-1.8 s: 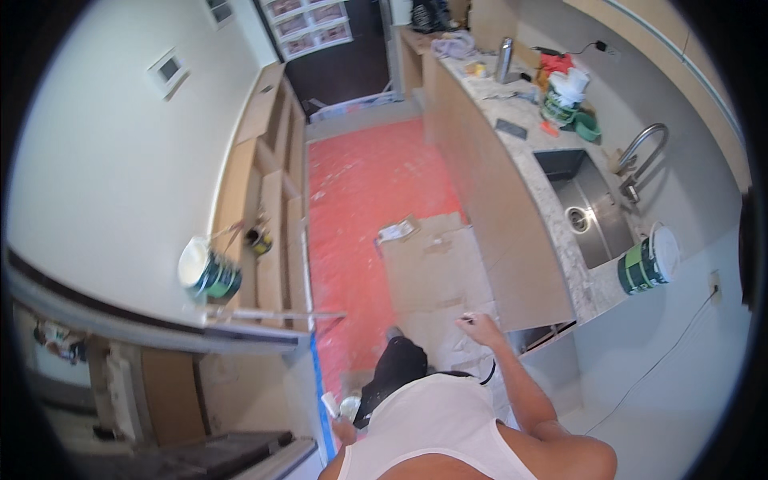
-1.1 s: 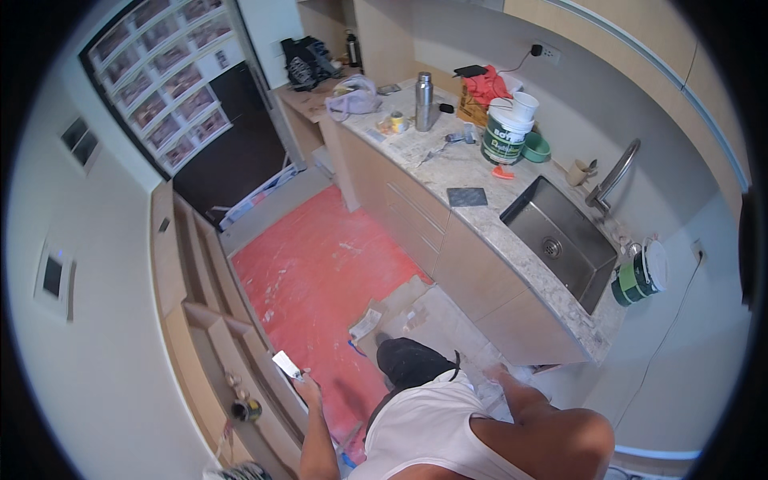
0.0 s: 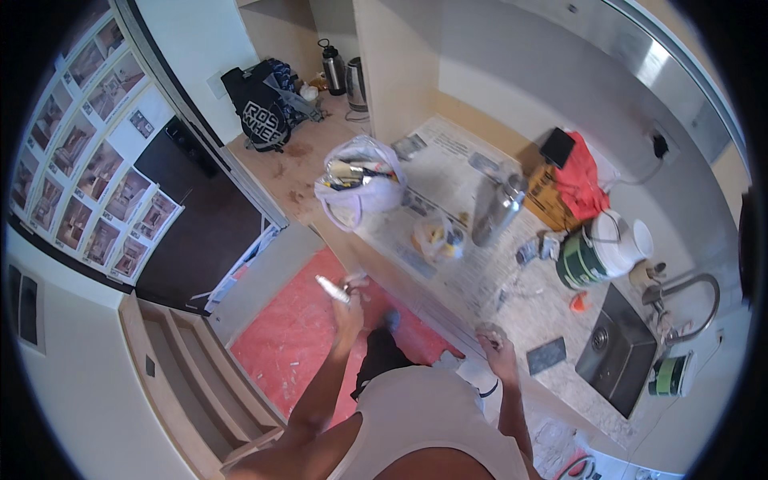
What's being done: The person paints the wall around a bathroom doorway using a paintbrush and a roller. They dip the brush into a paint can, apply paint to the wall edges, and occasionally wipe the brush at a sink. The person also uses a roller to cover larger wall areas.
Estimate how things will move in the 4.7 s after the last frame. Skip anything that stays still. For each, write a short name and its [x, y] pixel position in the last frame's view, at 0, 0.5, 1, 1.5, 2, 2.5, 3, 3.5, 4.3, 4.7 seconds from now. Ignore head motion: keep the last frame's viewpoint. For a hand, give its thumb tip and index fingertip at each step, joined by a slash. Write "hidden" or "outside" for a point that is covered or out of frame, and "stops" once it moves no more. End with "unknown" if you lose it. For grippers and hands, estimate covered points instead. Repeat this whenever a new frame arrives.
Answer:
paintbrush: [338, 292] [328, 201] [407, 183] [555, 472] outside outside outside stops
paint-stained rag: [662, 326] [662, 326] [662, 326] [662, 326] [658, 317] [645, 324] [632, 345] [641, 342] stops
left hand: [356, 291]/[360, 284] [347, 204]/[354, 191] [440, 200]/[453, 189] [547, 477]/[562, 466] [655, 324]/[653, 308] [650, 316]/[648, 314] [638, 336]/[638, 330] [652, 324]/[647, 328] [641, 325]/[638, 329] [645, 326]/[640, 329]
right hand: [480, 339]/[479, 335] [446, 310]/[448, 307] [478, 375]/[480, 370] [528, 467]/[535, 462] outside outside outside stops

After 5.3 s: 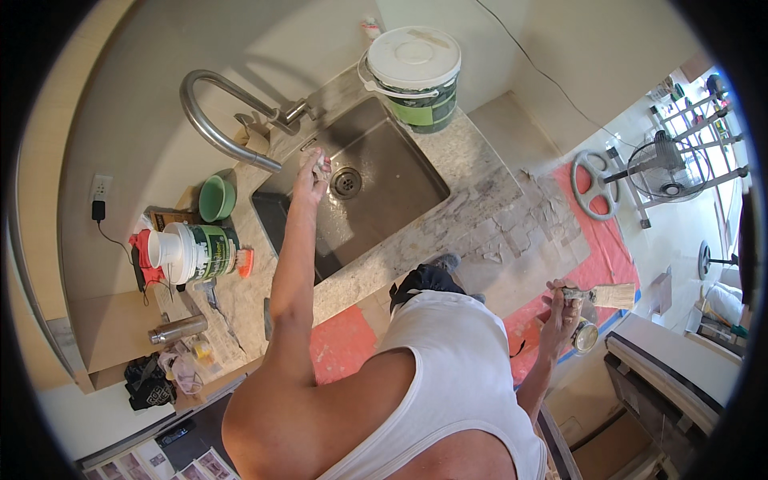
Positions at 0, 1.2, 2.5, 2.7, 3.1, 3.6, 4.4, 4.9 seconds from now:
paintbrush: [596, 295] [597, 300] [599, 309] [594, 266] [607, 223] [693, 277] [713, 275] [713, 291]
paint-stained rag: [320, 167] [329, 170] [324, 226] [399, 200] [643, 286] [717, 346] hidden hidden
left hand: [315, 142]/[314, 148] [326, 152]/[324, 154] [330, 210]/[326, 210] [379, 184]/[386, 181] [591, 247]/[588, 250] [686, 311]/[686, 318] [709, 302]/[704, 311] [709, 317]/[703, 325]
right hand: [561, 292]/[561, 282] [565, 292]/[564, 282] [568, 295]/[568, 287] [559, 273]/[567, 265] [590, 262]/[593, 255] [670, 319]/[669, 310] unknown

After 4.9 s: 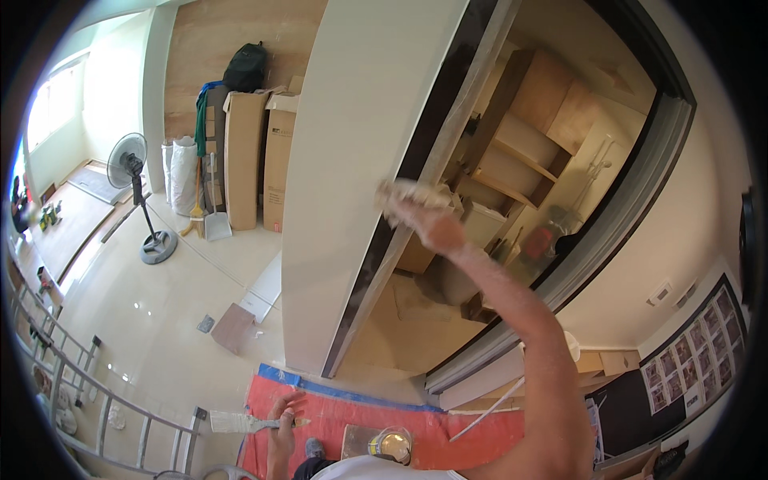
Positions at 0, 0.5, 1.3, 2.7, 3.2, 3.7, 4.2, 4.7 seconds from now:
paintbrush: [250, 424] [248, 398] [250, 431] [271, 408] [257, 422] [259, 427] [297, 416] [297, 401]
paint-stained rag: [415, 199] outside [372, 314] [349, 357] [340, 371] [345, 379] [348, 420] [341, 426]
left hand: [289, 408]/[299, 395] [287, 389]/[297, 379] [290, 429]/[297, 411] [293, 405]/[297, 394] [277, 412]/[274, 408] [277, 419]/[272, 414] [313, 420]/[320, 419] [329, 416]/[340, 414]
right hand: [405, 220]/[393, 194] outside [364, 322]/[354, 316] [340, 360]/[335, 354] [333, 376]/[331, 372] [337, 386]/[335, 382] [351, 427]/[347, 415] [364, 412]/[366, 403]

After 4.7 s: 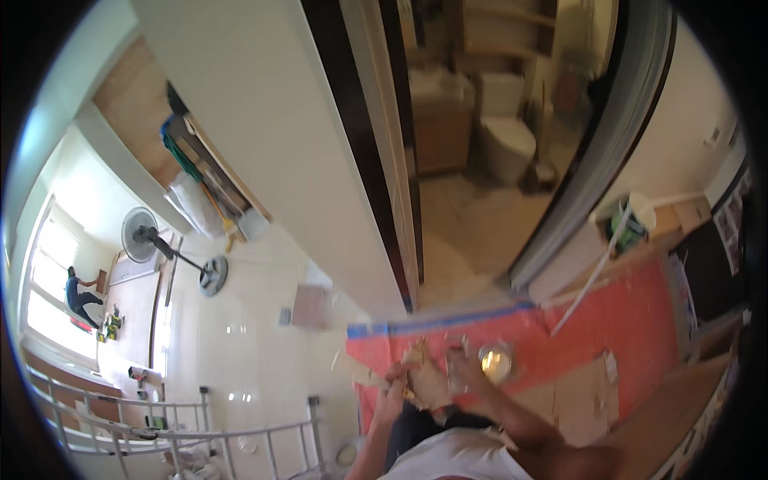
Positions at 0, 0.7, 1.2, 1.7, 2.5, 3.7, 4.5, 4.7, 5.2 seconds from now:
paintbrush: [367, 376] [266, 370] [254, 318] hidden hidden hidden hidden hidden hidden
paint-stained rag: [426, 374] outside hidden hidden hidden hidden hidden hidden hidden
left hand: [403, 378]/[415, 370] [297, 351]/[306, 317] [311, 299]/[315, 279] [299, 285]/[301, 266] [291, 278]/[295, 261] [290, 338]/[292, 319] [283, 348]/[287, 324] stops
right hand: [443, 352]/[444, 339] outside unknown

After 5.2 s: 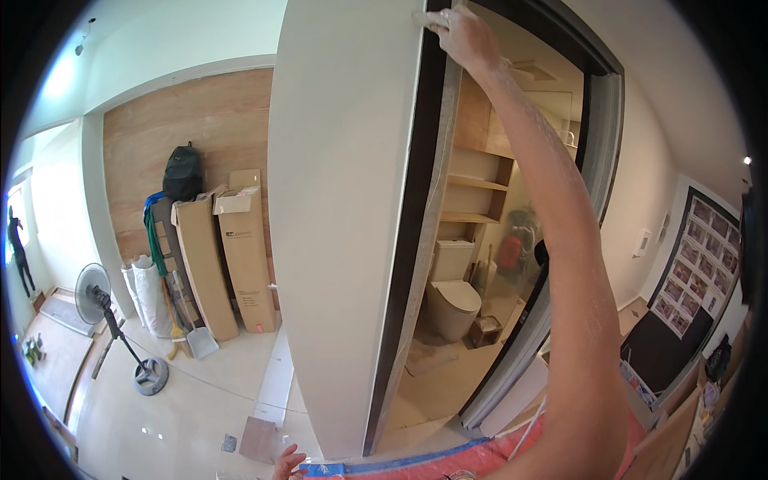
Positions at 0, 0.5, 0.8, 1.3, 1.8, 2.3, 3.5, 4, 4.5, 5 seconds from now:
paint-stained rag: [432, 19] [414, 146] [406, 199] [391, 298] [397, 255] [377, 392] [378, 404] outside outside [568, 467]
left hand: [296, 473]/[295, 455] [302, 471]/[300, 452] [308, 468]/[306, 450] [308, 472]/[312, 457] outside outside outside outside outside outside/[508, 472]
right hand: [430, 25]/[425, 17] [423, 145]/[409, 139] outside [403, 299]/[395, 294] [405, 266]/[404, 255] [372, 397]/[373, 396] [373, 411]/[376, 411] outside outside [551, 470]/[541, 469]

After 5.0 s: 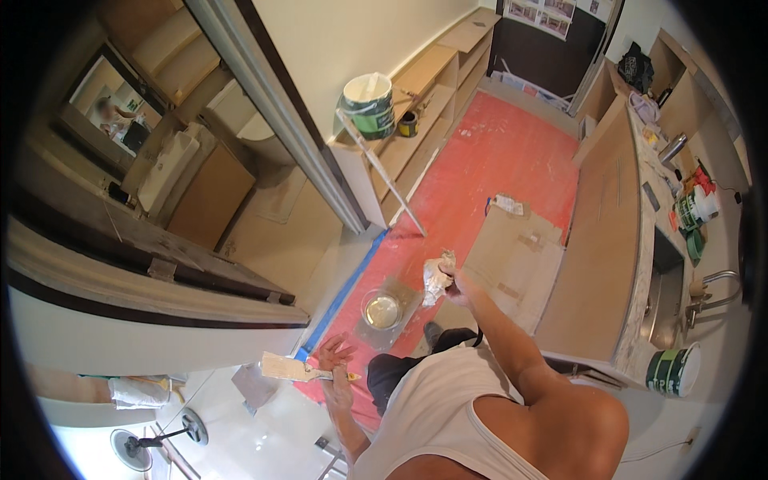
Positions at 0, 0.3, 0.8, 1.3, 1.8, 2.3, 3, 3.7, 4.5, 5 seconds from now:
paintbrush: [305, 371] [313, 339] [310, 320] [346, 245] [354, 154] [364, 102] [374, 80] [370, 109] [229, 343] [203, 365]
paint-stained rag: [438, 277] [448, 241] [445, 187] [387, 139] [387, 139] [387, 139] hidden hidden hidden hidden
left hand: [341, 359]/[336, 337] [353, 333]/[348, 309] [343, 308]/[334, 289] [373, 222]/[358, 219] [363, 146]/[381, 146] [384, 283]/[383, 287] [444, 343]/[444, 347] [453, 365]/[455, 370] [387, 434]/[386, 432] [317, 431]/[318, 430]
right hand: [443, 263]/[434, 264] [457, 230]/[442, 230] [447, 189]/[440, 192] [406, 185]/[405, 186] [383, 125]/[374, 118] [361, 97]/[359, 95] [382, 66]/[378, 65] [378, 103]/[373, 108] [253, 337]/[247, 345] [220, 368]/[209, 359]

